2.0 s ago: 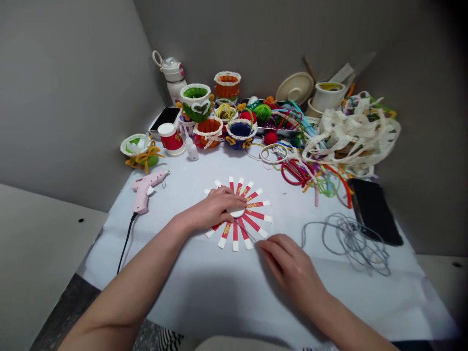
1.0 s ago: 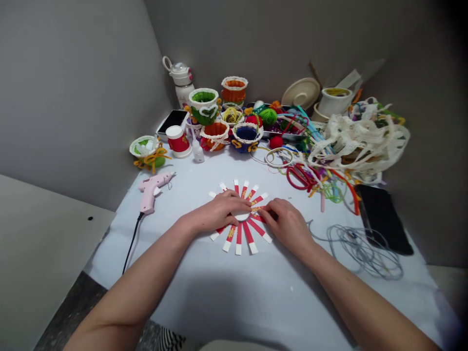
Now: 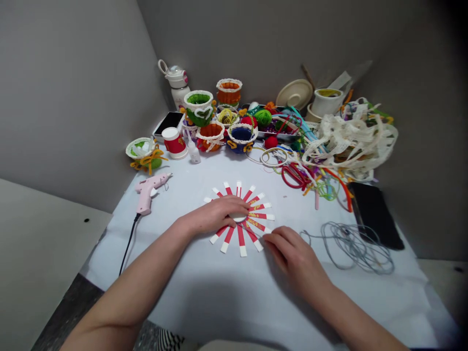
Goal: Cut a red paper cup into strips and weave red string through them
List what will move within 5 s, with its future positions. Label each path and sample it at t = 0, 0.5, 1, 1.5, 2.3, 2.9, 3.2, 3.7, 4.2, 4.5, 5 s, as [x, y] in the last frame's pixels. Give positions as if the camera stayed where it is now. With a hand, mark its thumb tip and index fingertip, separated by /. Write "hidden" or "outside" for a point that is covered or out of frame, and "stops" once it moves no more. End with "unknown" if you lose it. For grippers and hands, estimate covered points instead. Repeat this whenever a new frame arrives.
gray string: [352, 245] [356, 247] [353, 244] [354, 245] [355, 248] [349, 249] [349, 245] [349, 246] [351, 246] [352, 247] [348, 260]
left hand: [237, 221]/[252, 218] [237, 222]/[251, 219] [234, 221]/[252, 220] [236, 223]/[252, 220] [239, 224]/[249, 222] [236, 225]/[248, 222] [235, 225]/[248, 223] [241, 228]/[250, 224] [247, 232]/[249, 215] [242, 231]/[249, 216] [240, 233]/[249, 216]
right hand: [269, 242]/[262, 242] [270, 242]/[270, 245] [257, 205]/[261, 211] [256, 204]/[260, 209] [269, 256]/[260, 252] [261, 235]/[265, 239] [256, 211]/[260, 218] [254, 212]/[259, 218] [257, 211]/[260, 216] [263, 219]/[261, 223] [266, 269]/[260, 268]

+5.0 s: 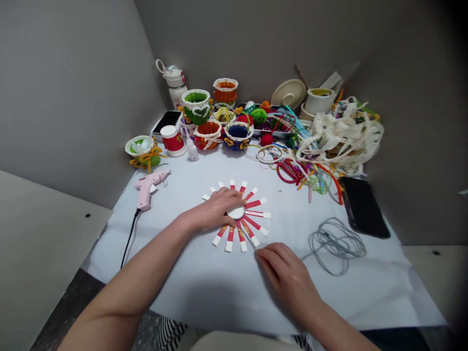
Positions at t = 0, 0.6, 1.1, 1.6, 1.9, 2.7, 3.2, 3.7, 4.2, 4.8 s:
gray string: [336, 245] [337, 238] [338, 237] [340, 239] [338, 245] [333, 239] [331, 240] [330, 241] [331, 242] [341, 259]
left hand: [237, 225]/[246, 209] [237, 225]/[246, 212] [247, 229]/[247, 213] [239, 224]/[247, 208] [234, 224]/[248, 214] [232, 224]/[249, 216] [232, 224]/[248, 218] [246, 230]/[249, 215] [235, 220]/[252, 212] [242, 222]/[253, 214]
right hand: [262, 257]/[257, 257] [255, 211]/[259, 217] [252, 207]/[257, 212] [259, 213]/[258, 215] [269, 241]/[262, 241] [259, 211]/[263, 217] [258, 204]/[262, 210] [259, 203]/[260, 209] [259, 209]/[259, 213] [269, 241]/[265, 242]

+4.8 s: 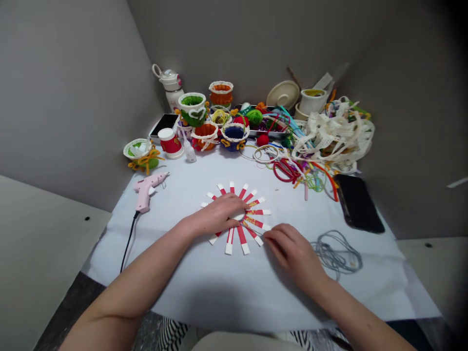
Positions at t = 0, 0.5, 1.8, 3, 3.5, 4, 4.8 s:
gray string: [336, 253] [337, 254] [316, 236] [316, 237] [319, 238] [321, 242] [309, 226]
right hand: [267, 239]/[263, 240] [267, 229]/[267, 230] [248, 215]/[250, 220] [247, 215]/[250, 220] [251, 218]/[250, 222] [265, 241]/[259, 242] [259, 209]/[264, 215]

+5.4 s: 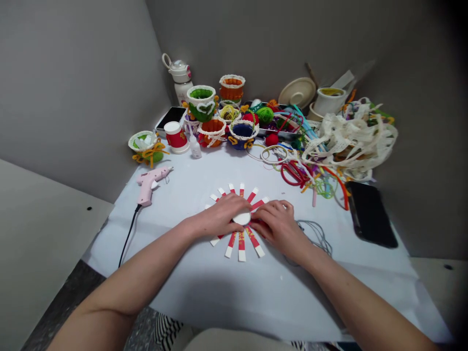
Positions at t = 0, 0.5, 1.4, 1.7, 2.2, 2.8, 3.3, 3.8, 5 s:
gray string: [314, 237] [314, 238] [320, 240] [322, 261] [329, 258] [309, 228] [306, 230] [305, 231] [264, 249]
left hand: [244, 228]/[252, 216] [242, 224]/[251, 221] [240, 227]/[252, 216] [241, 226]/[251, 218] [241, 226]/[250, 220] [238, 224]/[253, 222] [251, 231]/[250, 217] [249, 235]/[253, 217] [242, 231]/[250, 213]
right hand: [252, 221]/[252, 221] [251, 219]/[254, 225] [270, 235]/[262, 237] [273, 261]/[262, 257] [270, 242]/[268, 242] [255, 219]/[257, 219] [251, 224]/[253, 228] [250, 225]/[253, 230] [270, 263]/[264, 262]

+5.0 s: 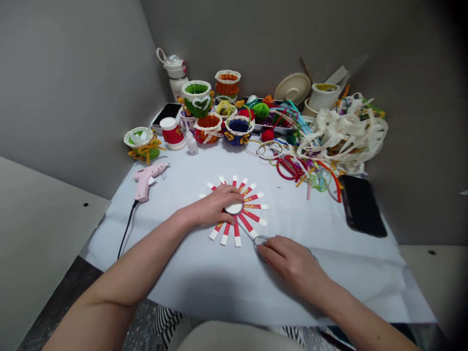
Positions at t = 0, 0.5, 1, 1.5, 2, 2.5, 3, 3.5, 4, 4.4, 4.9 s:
gray string: [260, 241] [313, 250] [319, 248] [325, 247] [334, 262] [332, 245] [324, 235] [320, 231] [321, 232] [322, 233] [325, 234]
left hand: [238, 224]/[246, 206] [238, 222]/[247, 205] [237, 222]/[247, 205] [239, 224]/[246, 205] [238, 223]/[246, 205] [237, 223]/[246, 206] [237, 221]/[246, 207] [235, 214]/[246, 210] [234, 214]/[244, 209] [235, 213]/[243, 200] [231, 207]/[243, 203]
right hand: [266, 254]/[261, 253] [324, 243]/[318, 234] unknown

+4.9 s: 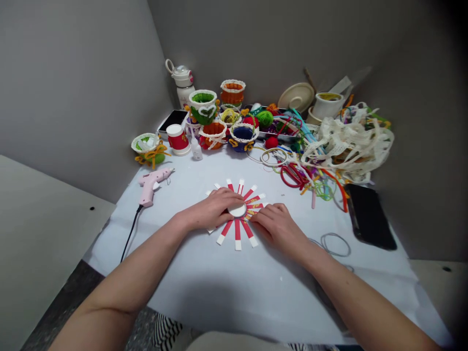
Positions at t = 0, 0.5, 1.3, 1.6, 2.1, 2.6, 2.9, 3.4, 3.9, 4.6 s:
gray string: [331, 246] [333, 248] [329, 245] [320, 234] [318, 235] [318, 237] [318, 236] [319, 236] [320, 237] [335, 271]
left hand: [234, 215]/[247, 210] [238, 218]/[251, 212] [243, 223]/[249, 213] [243, 221]/[251, 214] [242, 220]/[249, 214] [241, 220]/[248, 215] [239, 220]/[251, 214] [238, 216]/[248, 213] [246, 222]/[248, 213] [245, 223]/[249, 211]
right hand: [255, 221]/[250, 223] [258, 230]/[254, 232] [266, 219]/[267, 224] [262, 203]/[262, 205] [249, 216]/[249, 218] [247, 216]/[249, 220] [248, 216]/[250, 219] [252, 218]/[250, 220] [256, 224]/[253, 228] [274, 242]/[268, 245]

